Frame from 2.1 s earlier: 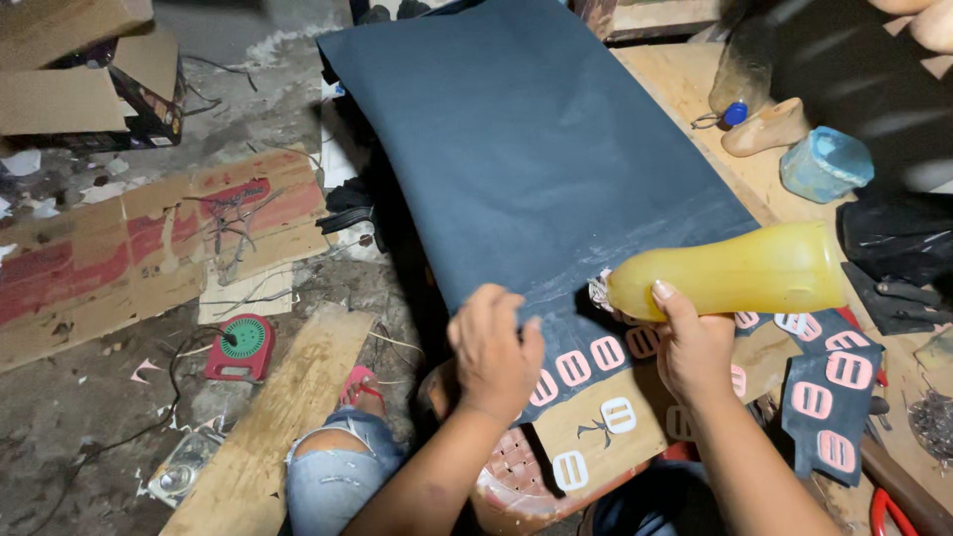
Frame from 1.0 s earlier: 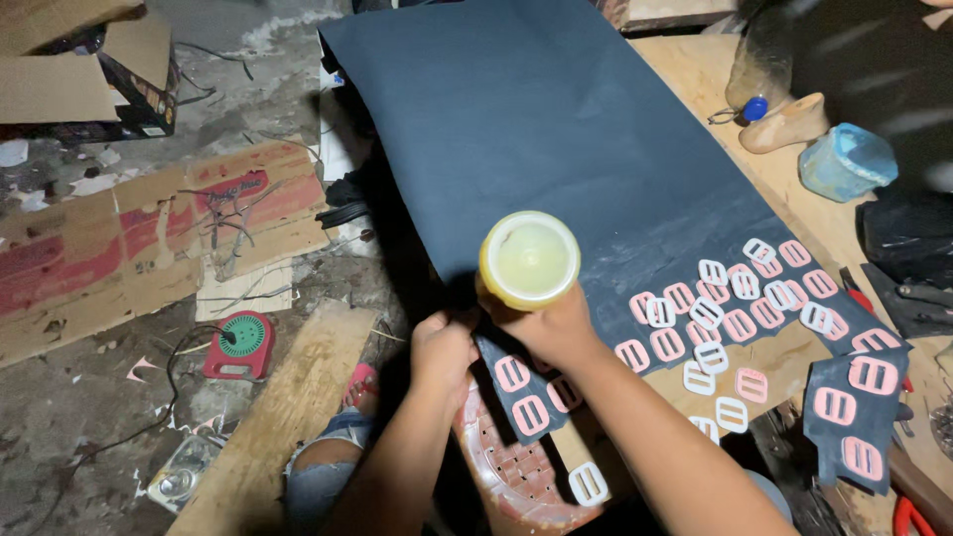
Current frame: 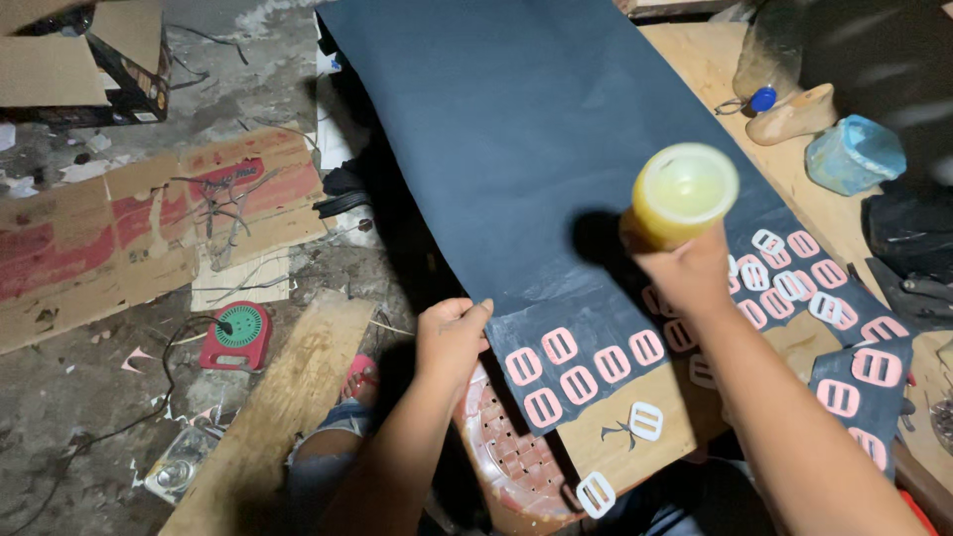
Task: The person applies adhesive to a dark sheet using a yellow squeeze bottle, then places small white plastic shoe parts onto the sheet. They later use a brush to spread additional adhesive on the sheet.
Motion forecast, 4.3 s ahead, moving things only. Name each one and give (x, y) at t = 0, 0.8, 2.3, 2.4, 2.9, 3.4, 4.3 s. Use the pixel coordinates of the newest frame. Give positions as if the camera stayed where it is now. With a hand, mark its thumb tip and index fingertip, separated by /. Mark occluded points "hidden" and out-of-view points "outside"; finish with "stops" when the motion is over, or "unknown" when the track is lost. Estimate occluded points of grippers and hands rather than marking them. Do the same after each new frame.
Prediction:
yellow squeeze bottle: (679, 201) (573, 245) (688, 262) (699, 267) (718, 286) (730, 249) (710, 279)
left hand: (489, 302)/(493, 311) (494, 339)/(494, 340) (530, 369)/(522, 336) (553, 383)/(549, 355) (592, 418)/(592, 369) (610, 399)/(605, 366) (604, 216)/(605, 171)
right hand: (628, 242)/(637, 216) (512, 306)/(516, 274) (618, 284)/(621, 271) (631, 288)/(634, 277) (655, 296)/(659, 296) (661, 269)/(661, 263) (637, 307)/(652, 271)

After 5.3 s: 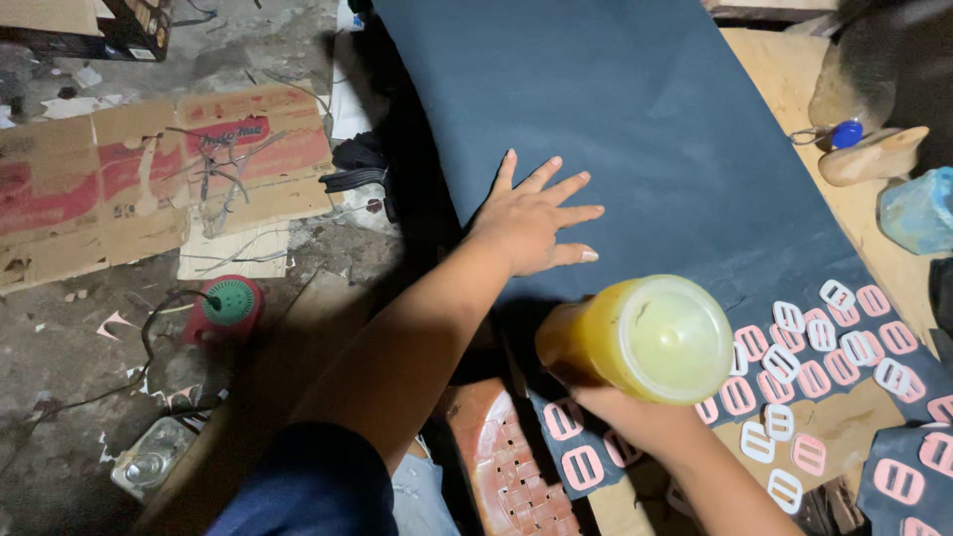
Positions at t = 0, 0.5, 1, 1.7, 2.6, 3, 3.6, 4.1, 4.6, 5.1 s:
yellow squeeze bottle: (640, 339) (660, 325) (718, 331) (580, 321) (673, 282) (674, 297) (649, 299) outside outside outside
left hand: (592, 262)/(597, 210) (593, 260)/(594, 205) (487, 265)/(467, 260) (505, 273)/(500, 292) (503, 285)/(505, 298) (482, 289)/(499, 310) (498, 313)/(496, 329) (475, 306)/(483, 319) (368, 365)/(362, 360) (397, 404)/(368, 387)
right hand: (569, 377)/(565, 333) (596, 384)/(590, 354) (622, 366)/(656, 295) (550, 386)/(543, 353) (581, 345)/(589, 316) (622, 343)/(617, 320) (589, 350)/(593, 299) (810, 300)/(853, 274) outside outside

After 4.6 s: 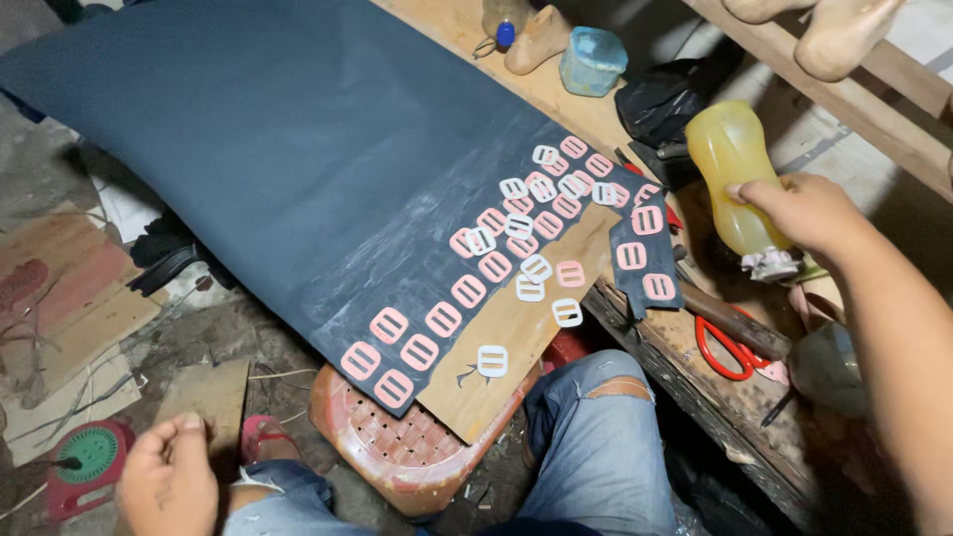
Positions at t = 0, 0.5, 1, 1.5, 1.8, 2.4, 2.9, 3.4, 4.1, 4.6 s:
yellow squeeze bottle: (737, 182) (745, 177) (726, 181) (698, 188) stops
white and pink plastic buckle: hidden hidden hidden hidden hidden (467, 429) (438, 360) (444, 373) (459, 401) hidden
white and pink plastic buckle: (491, 360) (491, 360) (491, 360) (491, 360) (491, 360) (491, 360) hidden hidden (492, 361) (471, 366)
left hand: (202, 411)/(201, 412) (266, 431)/(236, 434) (272, 437)/(260, 435) (477, 471)/(467, 429) (488, 464)/(484, 429) (453, 435)/(454, 418) (420, 382)/(428, 367) (435, 379)/(437, 359) (453, 406)/(453, 389) (471, 380)/(480, 358)
right hand: (736, 189)/(758, 208) (736, 153)/(732, 170) (716, 151)/(717, 171) (726, 206)/(720, 214) (544, 416)/(539, 405) (493, 425)/(490, 412) (467, 353)/(459, 351) (460, 377)/(452, 376) (493, 370)/(503, 346) (493, 390)/(494, 374)

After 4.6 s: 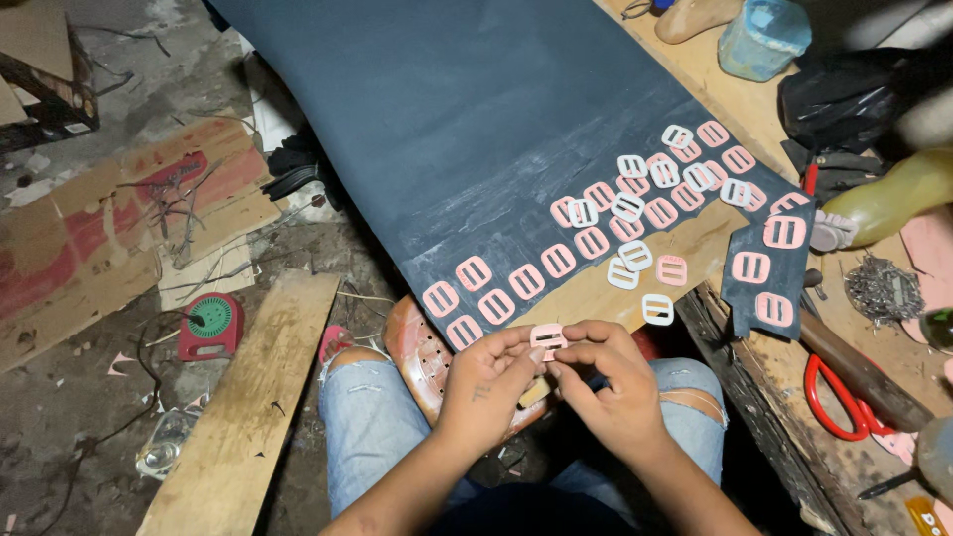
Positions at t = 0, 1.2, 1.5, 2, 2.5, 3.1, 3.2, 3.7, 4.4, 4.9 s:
white and pink plastic buckle: (546, 338) (506, 254) stops
left hand: (542, 352)/(556, 333) (466, 289)/(475, 273) (465, 291)/(476, 273) (468, 291)/(477, 272) (469, 293)/(478, 270) (499, 280)/(508, 256) (505, 271)/(508, 256) (507, 268)/(506, 259) (504, 262)/(500, 247) (505, 270)/(500, 250)
right hand: (562, 368)/(567, 352) (524, 247)/(524, 250) (523, 247)/(524, 248) (523, 248)/(526, 249) (522, 246)/(525, 250) (520, 245)/(523, 247) (520, 244)/(525, 244) (630, 277)/(657, 253) (528, 317)/(527, 285) (528, 316)/(528, 283)

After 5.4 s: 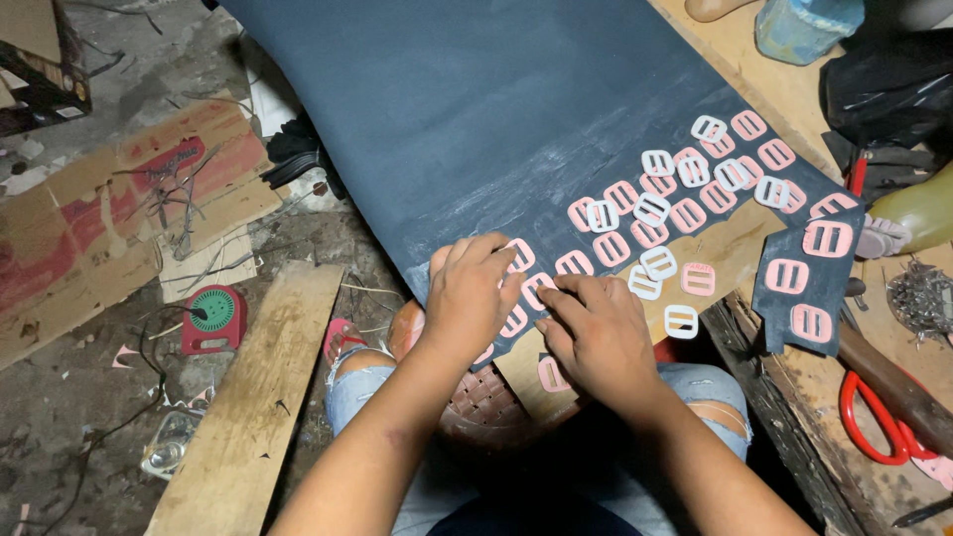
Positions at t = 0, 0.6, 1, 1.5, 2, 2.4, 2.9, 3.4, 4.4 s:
white and pink plastic buckle: (658, 264) (658, 264) (658, 264) (658, 264) (658, 264) (657, 257) (580, 242) (551, 230) (552, 233)
left hand: (517, 277)/(515, 253) (504, 298)/(496, 270) (502, 297)/(493, 275) (503, 298)/(493, 276) (508, 291)/(508, 260) (505, 284)/(510, 272) (519, 269)/(523, 255) (517, 271)/(532, 237) (517, 270)/(544, 237)
right hand: (542, 326)/(541, 291) (524, 307)/(527, 282) (512, 274)/(514, 256) (512, 277)/(512, 259) (556, 279)/(562, 255) (656, 270)/(666, 263) (598, 243)/(605, 238) (564, 231)/(570, 233) (578, 229)/(574, 237)

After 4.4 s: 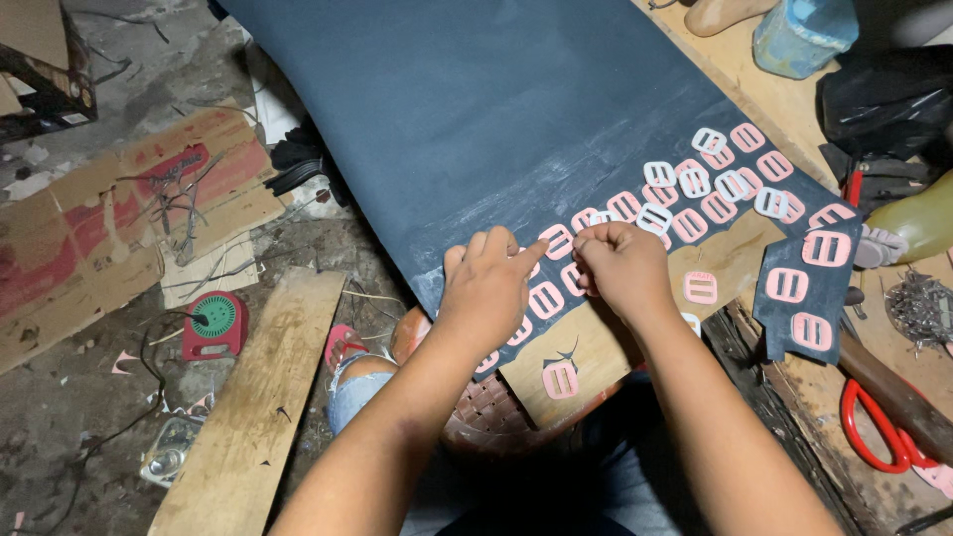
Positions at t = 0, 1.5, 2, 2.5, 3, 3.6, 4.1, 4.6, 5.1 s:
left hand: (521, 278)/(547, 245) (517, 275)/(536, 235) (518, 277)/(529, 233) (515, 279)/(534, 236) (517, 279)/(534, 240) (518, 279)/(541, 242) (516, 278)/(539, 243) (519, 280)/(540, 244) (547, 274)/(556, 248)
right hand: (581, 238)/(576, 246) (564, 246)/(572, 226) (569, 240)/(570, 244) (571, 237)/(569, 241) (569, 240)/(572, 243) (567, 240)/(567, 245) (583, 264)/(581, 244) (571, 264)/(571, 247) (613, 238)/(611, 213)

